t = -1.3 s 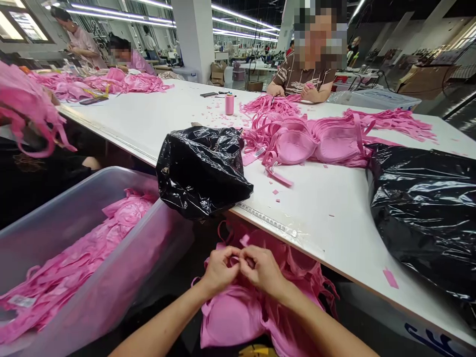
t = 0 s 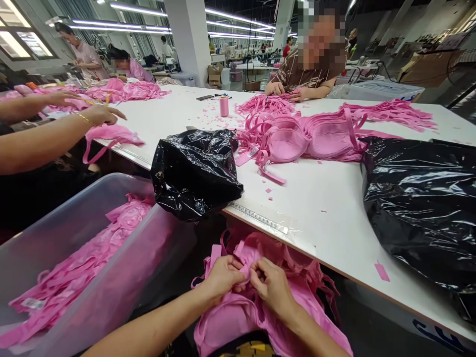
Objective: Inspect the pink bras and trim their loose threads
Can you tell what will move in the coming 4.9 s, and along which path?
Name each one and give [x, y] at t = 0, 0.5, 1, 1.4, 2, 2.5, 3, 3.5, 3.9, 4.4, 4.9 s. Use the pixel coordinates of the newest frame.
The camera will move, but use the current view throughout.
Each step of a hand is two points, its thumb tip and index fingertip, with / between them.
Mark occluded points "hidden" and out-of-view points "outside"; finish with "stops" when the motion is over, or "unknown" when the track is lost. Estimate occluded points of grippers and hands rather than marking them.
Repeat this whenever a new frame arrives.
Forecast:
pink bra: [247, 268] [252, 269] [261, 271] [263, 272] [257, 271] [256, 274] [258, 273] [263, 271] [269, 277] [274, 278] [272, 280]
left hand: [251, 275]/[244, 269] [256, 269]/[252, 265] [256, 277]/[247, 273] [257, 274]/[248, 265] [257, 274]/[248, 269] [256, 275]/[248, 269] [263, 272]/[252, 263] [269, 282]/[266, 274] [267, 274]/[261, 273] [268, 274]/[259, 265] [277, 282]/[265, 275]
right hand: [254, 269]/[253, 277] [255, 266]/[252, 272] [266, 256]/[259, 250] [258, 250]/[260, 259] [262, 278]/[259, 284] [260, 276]/[260, 287] [261, 275]/[262, 287] [267, 278]/[267, 288] [280, 288]/[276, 285] [277, 300]/[265, 300] [279, 293]/[275, 297]

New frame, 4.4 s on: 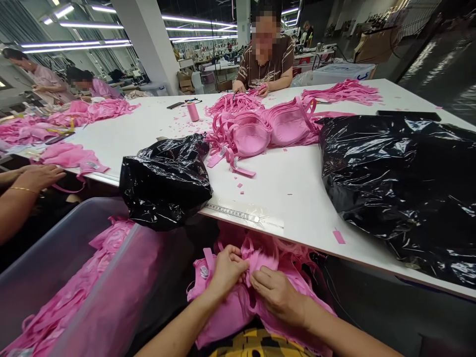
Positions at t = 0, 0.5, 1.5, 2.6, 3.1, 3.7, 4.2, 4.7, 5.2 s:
pink bra: [254, 268] [254, 270] [256, 266] [261, 260] [262, 272] [261, 277] [264, 283] [263, 286] [264, 287]
left hand: [250, 265]/[242, 258] [258, 270]/[248, 267] [255, 268]/[254, 265] [257, 266]/[256, 256] [252, 264]/[253, 253] [250, 263]/[252, 258] [260, 280]/[252, 252] [267, 283]/[263, 264] [268, 289]/[261, 258]
right hand: [256, 287]/[248, 290] [260, 280]/[257, 285] [258, 267]/[261, 280] [256, 276]/[254, 285] [276, 263]/[274, 244] [271, 265]/[268, 269] [270, 266]/[268, 273] [270, 275]/[264, 273] [266, 277]/[269, 289]

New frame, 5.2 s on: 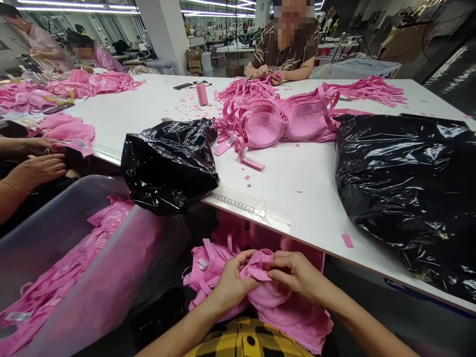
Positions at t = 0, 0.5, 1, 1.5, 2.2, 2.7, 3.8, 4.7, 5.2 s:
pink bra: [263, 280] [263, 281] [258, 279] [260, 276] [261, 273] [264, 271] [259, 270] [246, 251] [250, 255]
left hand: [267, 282]/[262, 252] [262, 285]/[262, 263] [264, 267]/[259, 260] [254, 278]/[250, 255] [251, 278]/[249, 268] [251, 269]/[253, 256] [241, 262]/[239, 256] [238, 247]/[237, 236] [244, 250]/[243, 240]
right hand: [267, 270]/[268, 283] [274, 261]/[267, 262] [268, 275]/[261, 272] [271, 272]/[268, 278] [267, 290]/[265, 299] [276, 297]/[266, 296] [270, 265]/[272, 253] [258, 245]/[262, 253] [263, 250]/[262, 237]

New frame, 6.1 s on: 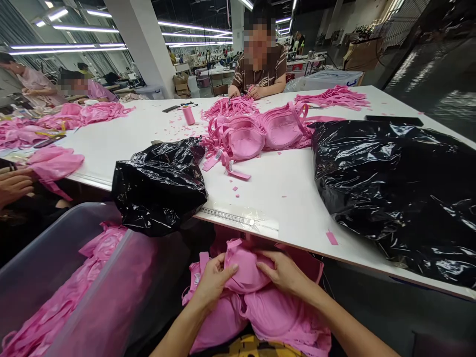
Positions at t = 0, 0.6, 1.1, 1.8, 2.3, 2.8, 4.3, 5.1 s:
pink bra: [245, 268] [249, 271] [250, 285] [250, 281] [255, 282] [256, 282] [247, 277] [257, 276]
left hand: [241, 265]/[240, 259] [239, 269]/[238, 267] [235, 266]/[236, 267] [251, 292]/[252, 283] [256, 292]/[261, 281] [252, 280]/[257, 276] [239, 284]/[247, 275] [229, 272]/[225, 265]
right hand: [259, 262]/[251, 253] [261, 270]/[254, 269] [258, 282]/[265, 289] [259, 271]/[254, 265] [255, 257]/[254, 264] [257, 257]/[254, 263] [258, 286]/[250, 273] [263, 272]/[261, 274]

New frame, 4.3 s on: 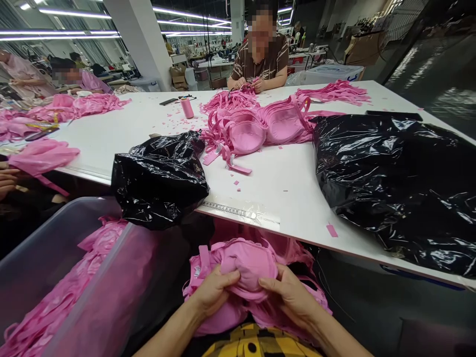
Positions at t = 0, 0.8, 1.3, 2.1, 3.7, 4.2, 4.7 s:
pink bra: [249, 268] [260, 267] [263, 270] [275, 278] [317, 291] [295, 303] [260, 313]
left hand: [242, 274]/[249, 267] [232, 264]/[227, 257] [258, 254]/[250, 256] [260, 260]/[254, 246] unknown
right hand: [261, 276]/[252, 264] [265, 263]/[262, 266] [273, 260]/[265, 253] [292, 302]/[285, 298] [309, 293]/[295, 286] unknown

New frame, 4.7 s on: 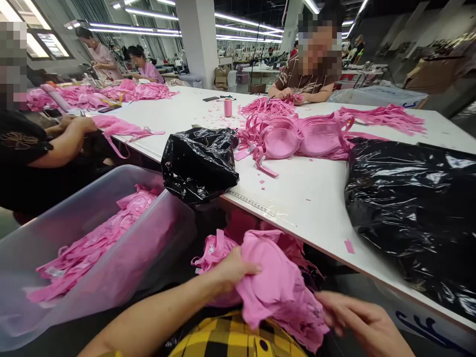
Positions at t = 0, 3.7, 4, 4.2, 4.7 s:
pink bra: [269, 283] [279, 251] stops
small black plastic bag: [199, 165] [190, 156] [198, 160] [201, 157] [201, 161]
pink oval bra pad: hidden hidden hidden [217, 167] [267, 228]
right hand: [321, 294]/[311, 286] [221, 174]/[214, 158] [231, 158]/[231, 156] [239, 146]/[237, 149] [282, 248]/[270, 208]

